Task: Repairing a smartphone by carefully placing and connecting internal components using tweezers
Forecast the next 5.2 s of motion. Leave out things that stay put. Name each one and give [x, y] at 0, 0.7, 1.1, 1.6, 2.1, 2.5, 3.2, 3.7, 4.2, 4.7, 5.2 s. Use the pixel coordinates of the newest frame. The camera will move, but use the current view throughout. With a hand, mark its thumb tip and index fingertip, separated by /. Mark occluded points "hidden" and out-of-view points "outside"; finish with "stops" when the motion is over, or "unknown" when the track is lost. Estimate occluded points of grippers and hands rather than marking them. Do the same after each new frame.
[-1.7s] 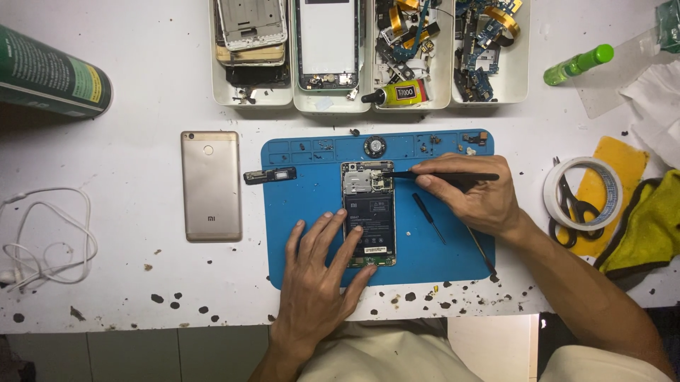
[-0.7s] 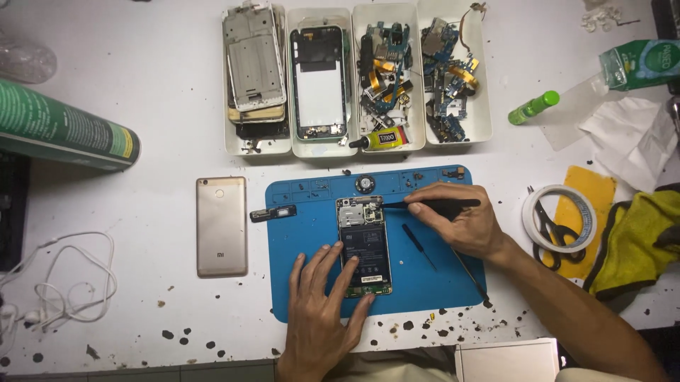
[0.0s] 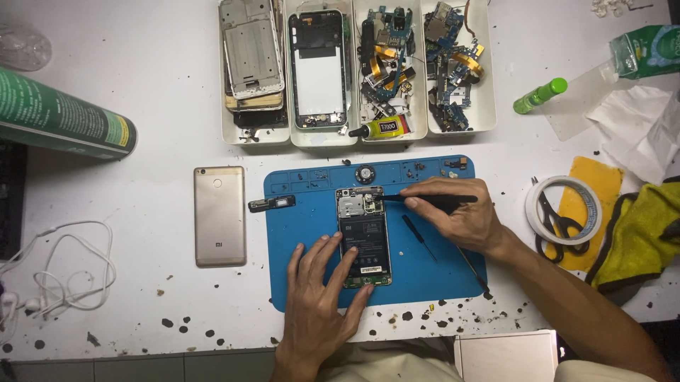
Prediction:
right hand: [409, 202]/[404, 192] [411, 200]/[405, 190] [408, 200]/[404, 189] [407, 201]/[403, 190] [408, 202]/[404, 193] [419, 198]/[414, 191] stops

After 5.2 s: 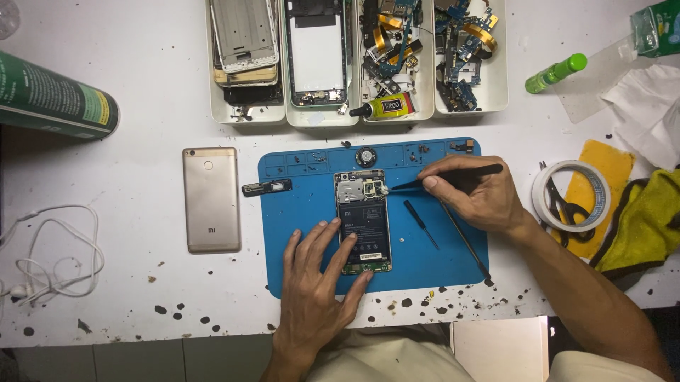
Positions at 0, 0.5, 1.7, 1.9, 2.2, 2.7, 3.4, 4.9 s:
black tweezers: [443, 178] [441, 174] [439, 182] [433, 184] [431, 187] [431, 187] [427, 190] [429, 193]
right hand: [425, 181]/[420, 176] [423, 178]/[418, 169] [425, 193]/[425, 176] [416, 189]/[412, 176] [415, 189]/[410, 180] [415, 189]/[409, 180] [411, 191]/[404, 178] [415, 198]/[409, 188]

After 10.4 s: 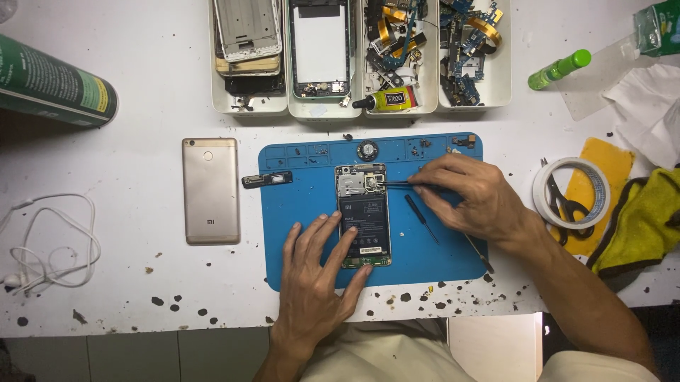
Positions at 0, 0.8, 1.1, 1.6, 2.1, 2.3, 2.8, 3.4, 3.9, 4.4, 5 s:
black tweezers: [429, 187] [434, 183] [432, 184] [432, 185] [438, 177] [431, 182] [430, 178] [428, 179] [436, 177] [441, 166] [440, 162]
small silver metal bracket: hidden hidden hidden hidden [379, 172] [379, 173] [376, 175] [374, 178] [385, 154] stops
right hand: [416, 192]/[411, 181] [422, 189]/[417, 173] [420, 190]/[414, 177] [420, 191]/[413, 179] [424, 184]/[420, 170] [418, 186]/[412, 174] [418, 184]/[412, 174] [415, 184]/[407, 175] [423, 184]/[417, 168] [434, 171]/[428, 156] [426, 167]/[419, 147]

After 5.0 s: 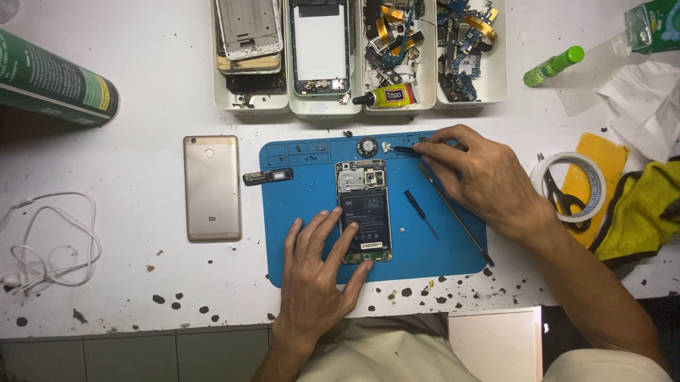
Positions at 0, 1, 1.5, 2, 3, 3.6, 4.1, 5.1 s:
black tweezers: [438, 156] [429, 174] [428, 176] stops
small silver metal bracket: [387, 146] [430, 147] [452, 148] stops
right hand: [425, 162]/[418, 142] [412, 175]/[405, 166] [413, 179]/[405, 170] [411, 183]/[404, 171] stops

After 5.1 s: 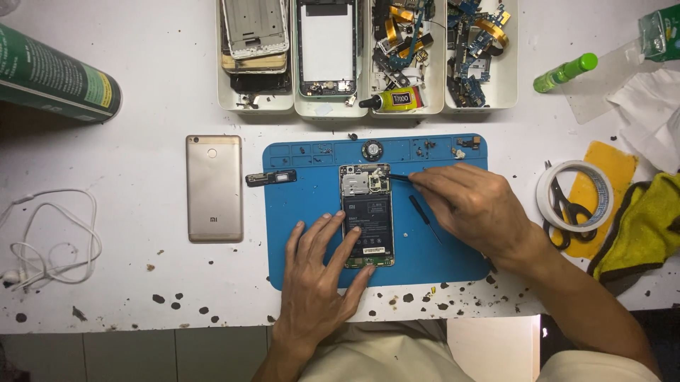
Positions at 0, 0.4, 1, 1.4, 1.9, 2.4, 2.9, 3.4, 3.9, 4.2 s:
black tweezers: [433, 186] [430, 182] [434, 182] [436, 185] [430, 226] [435, 197] [433, 203] [417, 225] stops
tiny shiny phone component: hidden [375, 176] [378, 181] [379, 185] hidden hidden hidden [359, 230] [367, 232] [369, 232]
left hand: [372, 266]/[358, 230] [372, 265]/[357, 231] [372, 265]/[358, 230] [366, 266]/[352, 229] [362, 248]/[362, 238] [357, 256]/[351, 250] [345, 244]/[345, 238] [362, 237]/[341, 207] [371, 241]/[355, 210] [373, 241]/[357, 210]
right hand: [415, 189]/[412, 176] [414, 187]/[408, 176] [419, 187]/[413, 172] [422, 195]/[417, 181] [415, 239]/[403, 226] [431, 204]/[424, 192] [422, 207]/[416, 195] [410, 234]/[411, 220] stops

